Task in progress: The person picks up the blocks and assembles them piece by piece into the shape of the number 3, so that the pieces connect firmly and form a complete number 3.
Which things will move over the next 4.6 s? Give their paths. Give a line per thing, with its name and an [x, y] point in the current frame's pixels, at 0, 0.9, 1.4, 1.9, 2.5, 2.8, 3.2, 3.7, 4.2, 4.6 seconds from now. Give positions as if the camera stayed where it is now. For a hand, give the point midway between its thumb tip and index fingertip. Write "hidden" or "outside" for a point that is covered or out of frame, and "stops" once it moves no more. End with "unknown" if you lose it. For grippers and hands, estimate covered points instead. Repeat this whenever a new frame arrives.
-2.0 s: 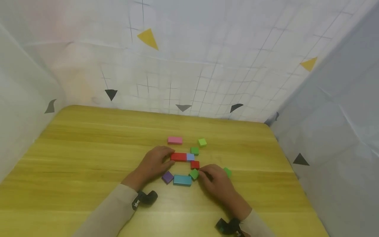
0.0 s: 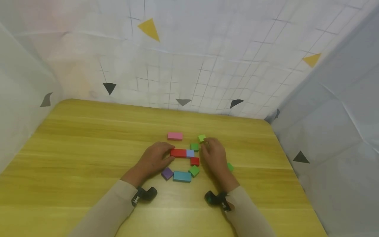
lime green square block: [202, 138] [200, 138] [199, 138] [197, 137] [195, 138] stops
right hand: [207, 143] [206, 138] [204, 138] [203, 138] stops

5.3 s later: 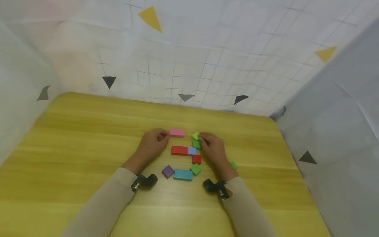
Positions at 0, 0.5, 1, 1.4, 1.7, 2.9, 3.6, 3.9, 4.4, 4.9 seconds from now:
pink rectangular block: [176, 132] [177, 133] [176, 133] [176, 133] [177, 134] [181, 132] [184, 132] stops
left hand: [174, 137] [174, 134] [177, 134] [177, 132] [177, 133] [181, 132] [184, 133] stops

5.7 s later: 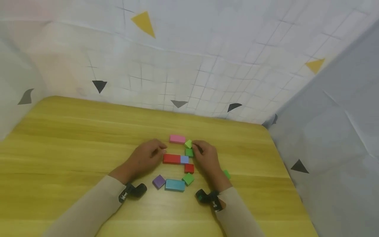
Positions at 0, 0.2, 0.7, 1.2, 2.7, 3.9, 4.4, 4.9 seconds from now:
left hand: [169, 150] [170, 154] [170, 158] stops
right hand: [196, 144] [196, 144] [196, 145] [197, 145] [220, 164] [229, 176] [234, 181] [231, 180]

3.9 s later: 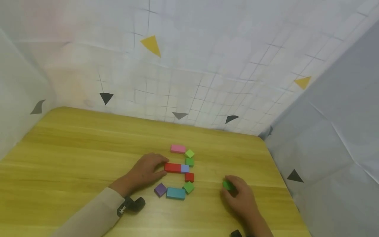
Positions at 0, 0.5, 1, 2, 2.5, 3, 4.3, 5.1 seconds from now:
green square block: [227, 185] [227, 186] [226, 185] [212, 172] [205, 168] [198, 164] [186, 161] [176, 162]
right hand: [227, 183] [232, 188] [230, 187] [216, 175] [210, 170] [202, 166] [190, 163] [180, 165]

